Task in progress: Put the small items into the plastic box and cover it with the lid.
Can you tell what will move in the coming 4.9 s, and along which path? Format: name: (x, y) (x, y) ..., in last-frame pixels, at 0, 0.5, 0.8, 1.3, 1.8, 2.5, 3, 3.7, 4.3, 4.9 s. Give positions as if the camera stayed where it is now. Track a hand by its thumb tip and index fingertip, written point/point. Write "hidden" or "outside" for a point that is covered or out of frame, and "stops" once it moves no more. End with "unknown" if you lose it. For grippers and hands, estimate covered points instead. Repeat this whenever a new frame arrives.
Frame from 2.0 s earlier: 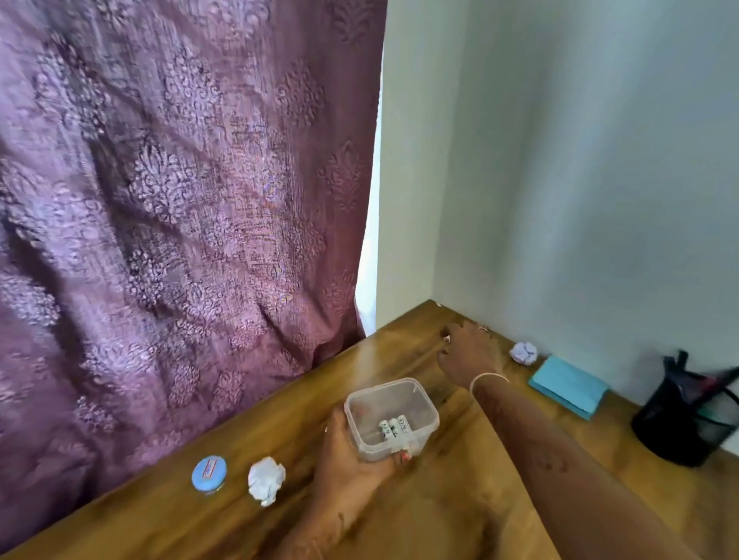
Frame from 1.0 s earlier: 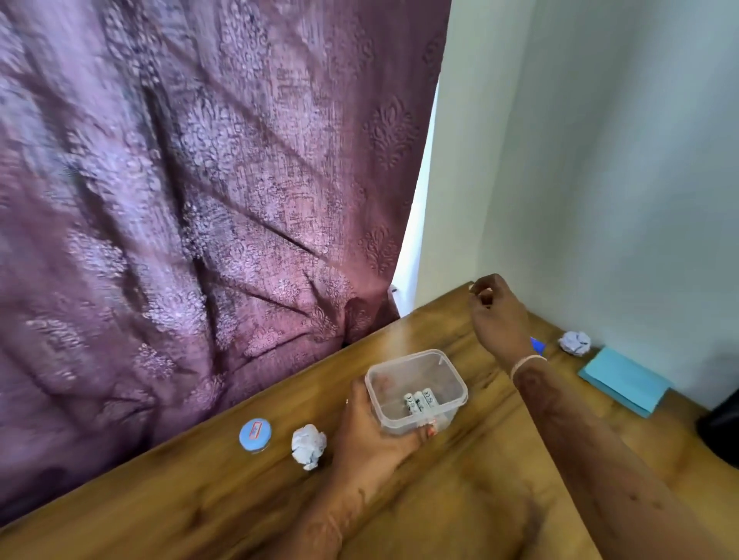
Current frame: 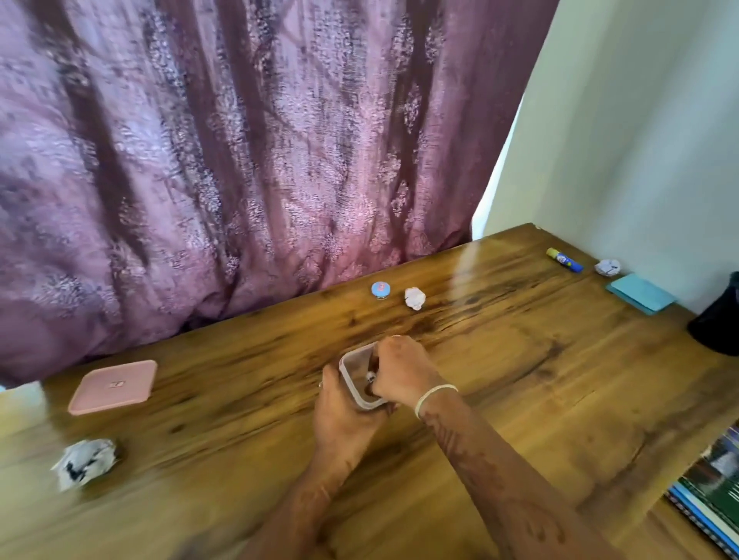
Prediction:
clear plastic box: (361, 376) (346, 366) (321, 358) (304, 354) (226, 404) outside (23, 550) (316, 523) outside outside
pink plastic lid: (113, 387) (113, 387) (113, 387) (113, 387) (113, 387) (129, 379) (32, 450) (331, 466) outside outside
small white battery: (371, 376) (331, 377) (309, 372) (292, 367) (203, 433) outside hidden hidden hidden hidden
small round blue tin: (381, 289) (381, 289) (381, 289) (332, 282) (220, 421) outside outside hidden hidden hidden
left hand: (402, 408)/(356, 367) (368, 392)/(322, 361) (338, 389)/(298, 357) (321, 384)/(280, 352) (263, 429)/(220, 389) outside outside/(4, 533) outside/(298, 457) outside outside
right hand: (371, 378)/(375, 362) (359, 340)/(353, 340) (379, 292)/(376, 269) (324, 291)/(331, 275) (211, 410)/(227, 395) (122, 410)/(128, 361) (22, 513)/(5, 442) (355, 555)/(347, 458) outside outside

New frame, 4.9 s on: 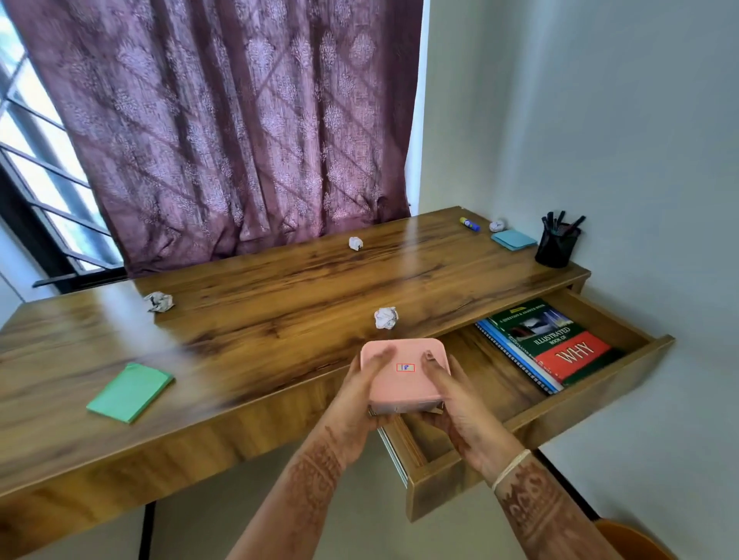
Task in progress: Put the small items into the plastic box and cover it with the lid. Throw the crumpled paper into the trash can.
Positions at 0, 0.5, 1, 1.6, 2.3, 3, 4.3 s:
clear plastic box: (404, 395) (447, 465) (518, 390) (521, 390) (546, 385) (546, 385) hidden
pink plastic lid: (404, 368) (446, 448) (516, 378) (517, 381) (541, 374) (541, 374) hidden
wooden drawer: (525, 387) (525, 387) (525, 387) (525, 387) (519, 392) (496, 371) (466, 344)
left hand: (396, 349)/(396, 349) (420, 399)/(426, 419) (496, 349)/(480, 368) (499, 358)/(474, 380) (538, 372)/(521, 360) (516, 374)/(510, 329) (460, 336)/(456, 305)
right hand: (423, 355)/(415, 349) (473, 393)/(452, 406) (530, 328)/(514, 355) (525, 357)/(520, 363) (562, 395)/(553, 380) (531, 363)/(515, 327) (498, 320)/(478, 309)

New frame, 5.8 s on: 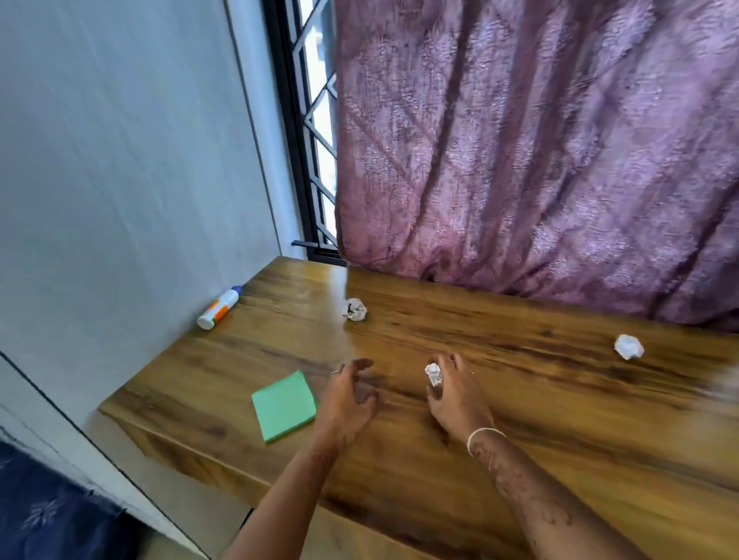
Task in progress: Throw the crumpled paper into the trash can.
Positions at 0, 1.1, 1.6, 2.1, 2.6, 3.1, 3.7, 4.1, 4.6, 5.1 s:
crumpled paper ball with dark markings: (354, 309) (382, 319) (559, 460) hidden hidden outside hidden hidden hidden hidden
crumpled white paper ball: (434, 373) (459, 338) (656, 555) hidden hidden outside hidden hidden hidden hidden
left hand: (378, 391)/(374, 362) (393, 316)/(387, 312) (570, 458)/(576, 459) unknown
right hand: (429, 390)/(431, 364) (445, 342)/(447, 324) (656, 529)/(649, 524) unknown

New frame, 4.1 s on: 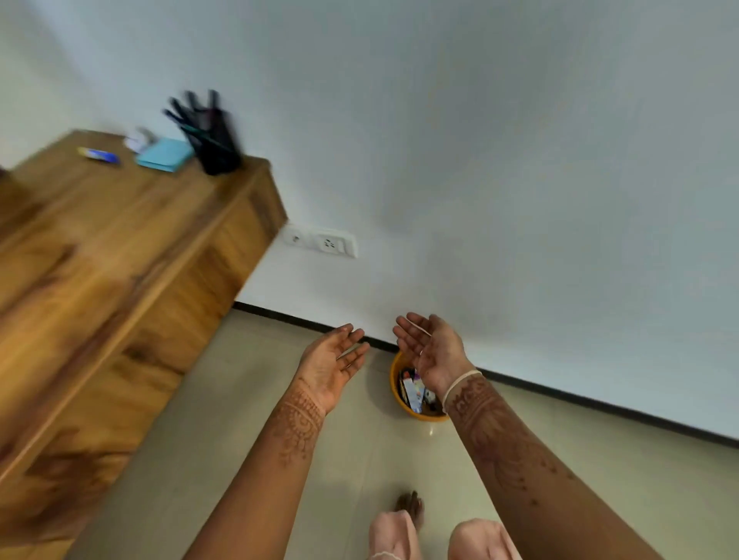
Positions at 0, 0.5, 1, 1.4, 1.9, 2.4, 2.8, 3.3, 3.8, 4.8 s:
crumpled white paper ball: outside outside outside outside outside outside outside (30, 185) (14, 180) (274, 340)
crumpled white paper ball: (137, 140) (137, 140) (137, 140) (137, 140) (137, 140) (137, 140) (137, 140) (126, 142) (99, 124) (344, 346)
left hand: (348, 330)/(355, 329) (16, 438)/(18, 427) outside outside outside outside outside (27, 175)/(27, 170) (9, 165)/(12, 160) (278, 323)/(287, 326)
right hand: (430, 319)/(404, 316) (208, 324)/(166, 347) outside outside outside outside (67, 143)/(74, 134) (125, 148)/(116, 138) (67, 110)/(81, 125) (344, 326)/(337, 333)

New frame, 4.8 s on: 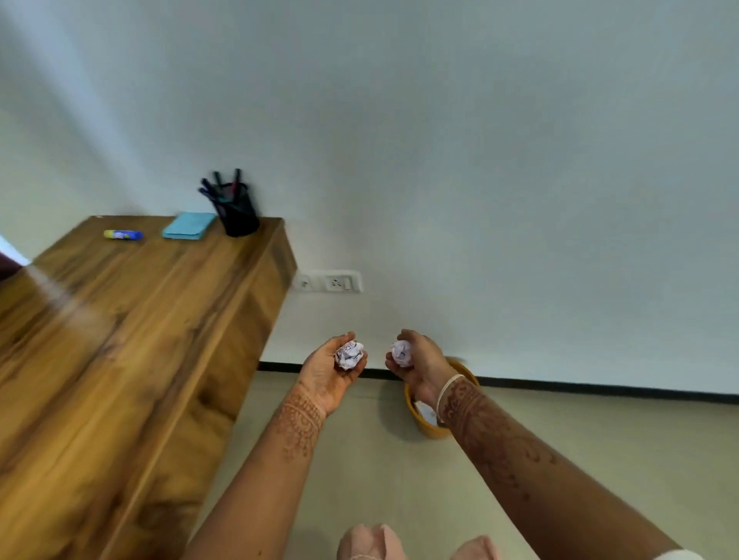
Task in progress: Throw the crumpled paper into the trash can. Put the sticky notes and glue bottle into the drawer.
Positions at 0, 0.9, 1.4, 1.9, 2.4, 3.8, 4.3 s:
crumpled white paper ball: (349, 354) (457, 409) (454, 405) hidden hidden hidden hidden
crumpled white paper ball: (402, 352) (503, 402) (462, 409) hidden hidden hidden hidden
left hand: (351, 340)/(359, 341) (455, 401)/(457, 402) (449, 413)/(449, 414) (433, 370)/(433, 370) (358, 411)/(357, 402) outside outside
right hand: (401, 335)/(396, 342) (505, 403)/(501, 397) (480, 418)/(475, 418) (459, 358)/(455, 358) (404, 364)/(394, 363) outside outside

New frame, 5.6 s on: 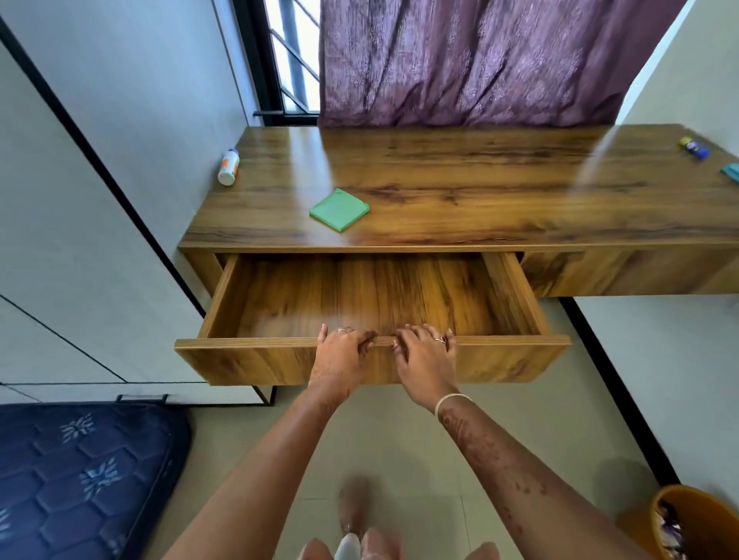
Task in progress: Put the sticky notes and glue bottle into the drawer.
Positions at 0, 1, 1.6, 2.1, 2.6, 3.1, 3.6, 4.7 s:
green sticky note pad: (339, 209) (339, 209) (342, 199) (428, 244) (485, 320) (495, 329) (498, 332) hidden
left hand: (367, 338)/(376, 327) (321, 240)/(309, 218) (325, 218)/(325, 206) (415, 257)/(406, 249) (465, 319)/(454, 307) (476, 332)/(469, 329) (488, 305)/(482, 294) (689, 203)/(674, 191)
right hand: (396, 340)/(394, 333) (343, 230)/(361, 208) (333, 216)/(364, 193) (416, 261)/(453, 240) (538, 309)/(527, 290) (542, 308)/(532, 289) (550, 298)/(539, 287) outside

